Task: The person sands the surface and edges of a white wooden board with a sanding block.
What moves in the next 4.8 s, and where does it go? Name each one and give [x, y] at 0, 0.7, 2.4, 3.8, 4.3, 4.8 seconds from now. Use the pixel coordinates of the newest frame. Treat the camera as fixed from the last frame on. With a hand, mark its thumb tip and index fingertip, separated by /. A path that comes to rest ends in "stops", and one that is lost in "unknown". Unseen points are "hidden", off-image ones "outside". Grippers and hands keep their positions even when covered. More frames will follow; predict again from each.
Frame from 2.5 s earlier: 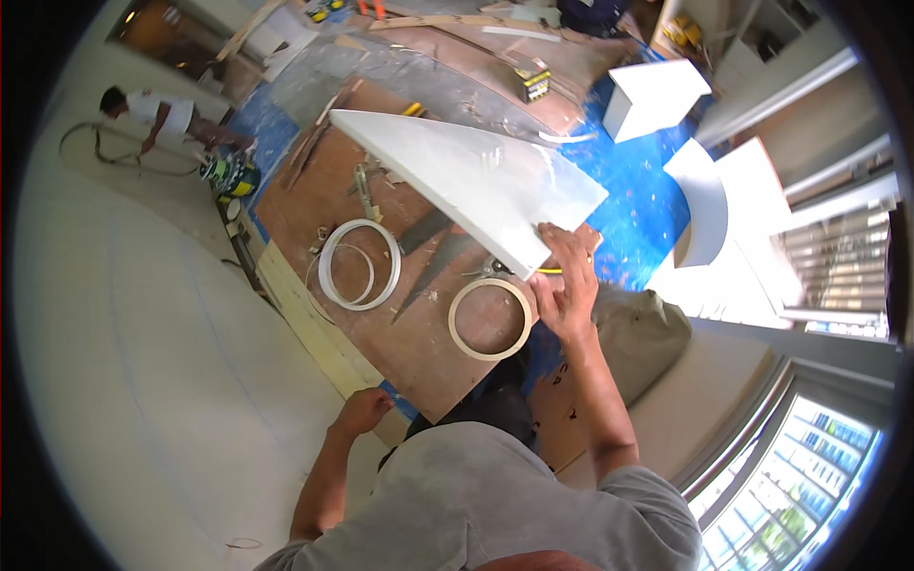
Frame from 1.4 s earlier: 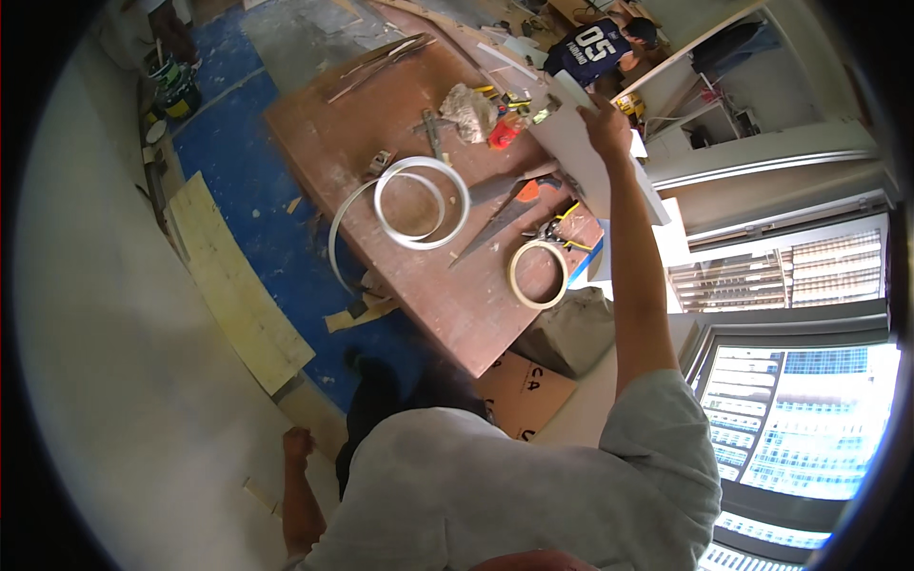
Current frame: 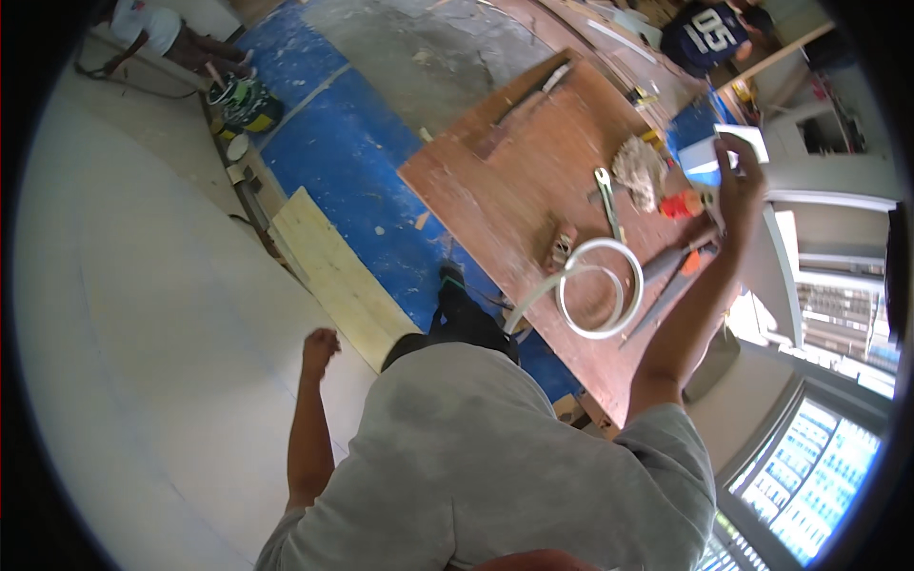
left hand: [336, 334]/[338, 339] [310, 319]/[311, 315] outside outside outside outside
right hand: [714, 148]/[718, 140] [409, 161]/[396, 149] outside outside [391, 104]/[387, 109] [502, 104]/[519, 113]

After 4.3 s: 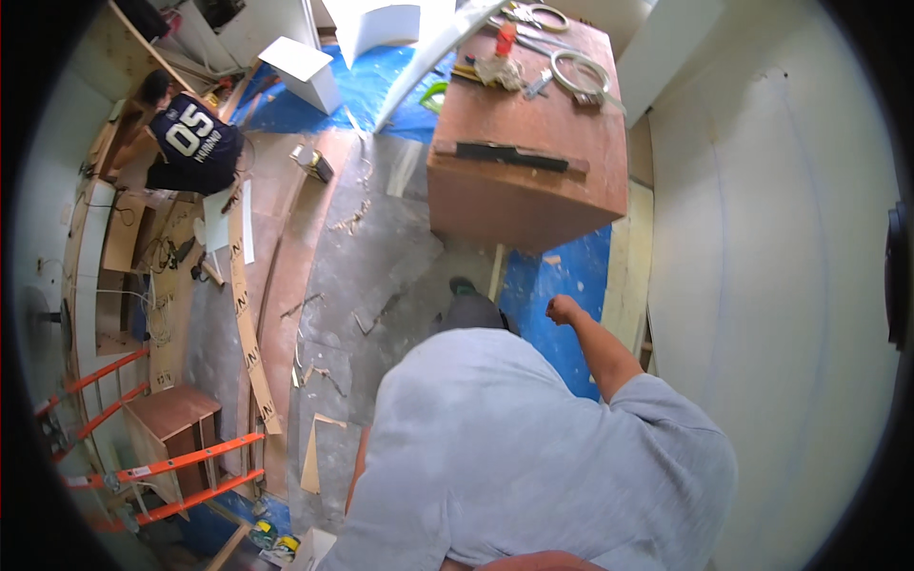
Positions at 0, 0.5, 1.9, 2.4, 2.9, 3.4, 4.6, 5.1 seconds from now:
left hand: [377, 419]/[378, 413] [336, 338]/[336, 332] [370, 333]/[374, 334] [357, 350]/[361, 350] stops
right hand: [543, 310]/[545, 312] [527, 187]/[530, 167] [477, 181]/[485, 140] [484, 182]/[488, 136] stops

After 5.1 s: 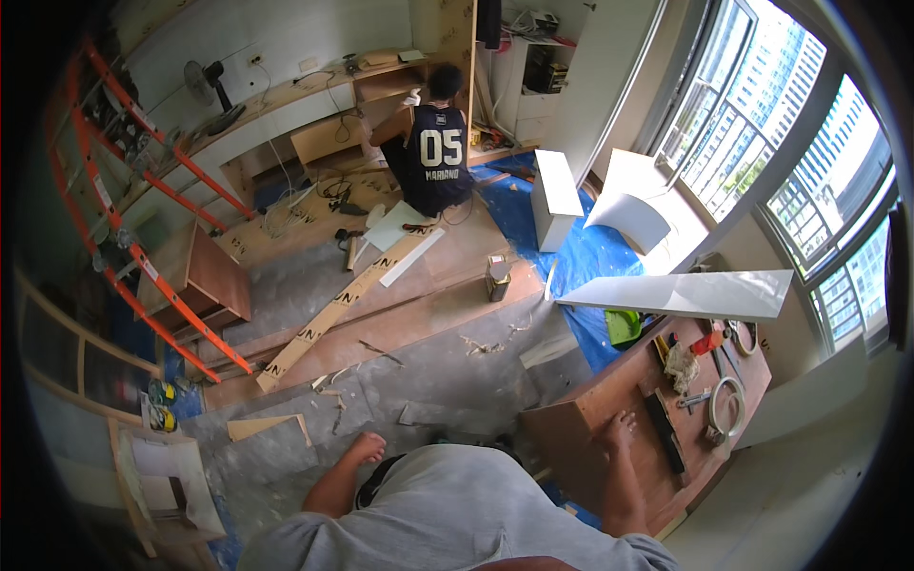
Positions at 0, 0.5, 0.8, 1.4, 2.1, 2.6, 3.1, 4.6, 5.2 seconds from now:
crumpled beige rag: [681, 365] [681, 365] [681, 365] [681, 365] [681, 365] [681, 365] [681, 365] [718, 369] [732, 344]
small white scrap: hidden hidden hidden hidden hidden [656, 422] [625, 464] hidden hidden
left hand: [384, 443]/[386, 444] [386, 436]/[388, 439] [387, 436]/[390, 439] [382, 447]/[385, 449] [386, 463]/[389, 465] [366, 438]/[368, 440] [412, 388]/[412, 389] [404, 438]/[404, 439] [438, 429]/[436, 429]
right hand: [592, 441]/[626, 412] [593, 441]/[625, 412] [593, 439]/[626, 410] [593, 440]/[628, 409] [609, 426]/[617, 416] [650, 426]/[659, 416] [629, 459]/[627, 458] [737, 367]/[733, 371] [680, 400]/[679, 396]

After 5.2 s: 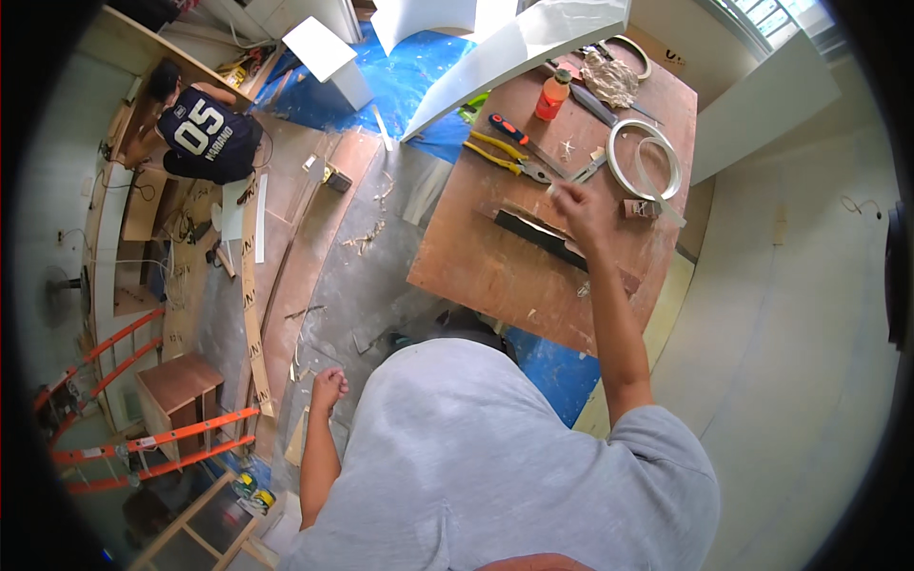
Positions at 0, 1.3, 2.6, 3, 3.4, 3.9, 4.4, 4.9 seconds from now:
long black sanding block: [554, 244] [554, 244] [554, 244] [554, 244] [554, 244] [554, 244] [563, 256] [558, 187]
left hand: [341, 371]/[343, 369] [182, 558]/outside [290, 364]/[297, 360] [265, 267]/[271, 264] [259, 223]/[267, 219] [268, 198]/[276, 195] [310, 130]/[314, 133] [329, 122]/[330, 126]
right hand: [559, 195]/[557, 189] [534, 296]/[533, 293] [392, 221]/[388, 218] [405, 225]/[408, 223] [395, 238]/[403, 234] [516, 200]/[533, 202] [556, 236]/[584, 271] [561, 192]/[591, 224]

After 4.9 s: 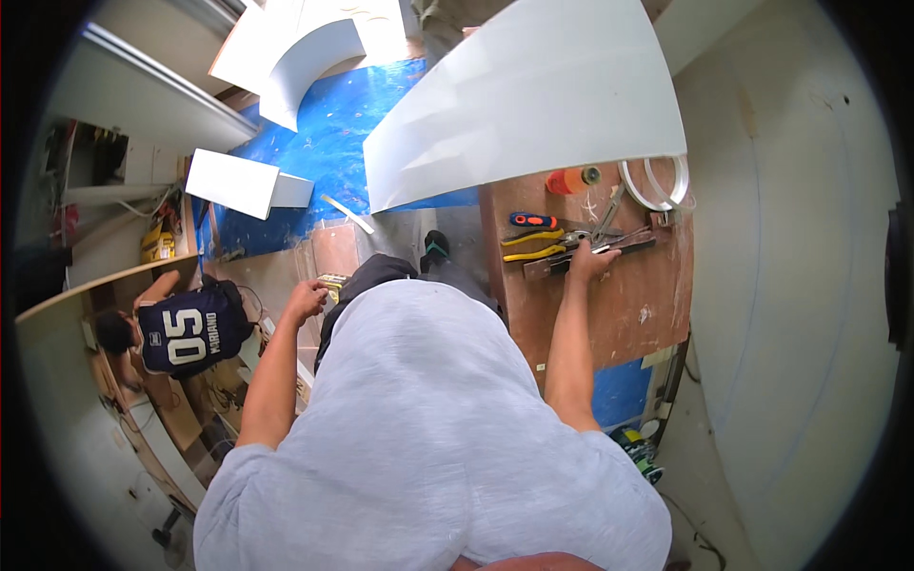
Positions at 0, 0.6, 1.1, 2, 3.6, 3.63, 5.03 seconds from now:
white board with hinges: [528, 100] [510, 99] [487, 122] [224, 126] [201, 193] [199, 193] [404, 49]
left hand: [326, 290]/[329, 290] [330, 279]/[335, 277] [310, 306]/[313, 307] [71, 210]/[141, 96] [295, 230]/[293, 236] [297, 230]/[297, 237] unknown
right hand: [586, 239]/[620, 250] [726, 158]/[708, 148] [686, 109]/[694, 107] [99, 165]/[116, 84] [253, 80]/[261, 95] [255, 77]/[263, 94] [699, 434]/[675, 327]

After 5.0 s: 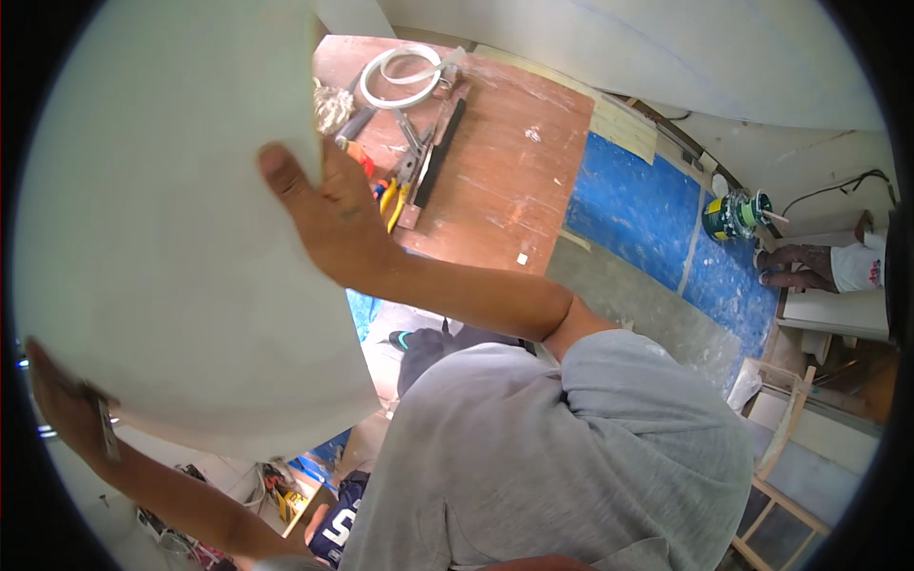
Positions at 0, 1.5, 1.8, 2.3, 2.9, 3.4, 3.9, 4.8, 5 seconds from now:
white board with hinges: [193, 243] [481, 206] [495, 200] [498, 205] [511, 196] [511, 205] [520, 199] stops
long black sanding block: [436, 154] [436, 154] [436, 154] [436, 154] [436, 154] [436, 154] [433, 154] [415, 184] hidden
right hand: [266, 150]/[265, 154] [598, 154]/[585, 169] [599, 151]/[585, 164] [598, 150]/[588, 164] [604, 142]/[585, 151] [597, 149]/[579, 157] [604, 187]/[597, 198] [651, 170]/[647, 167] [648, 117]/[647, 119]

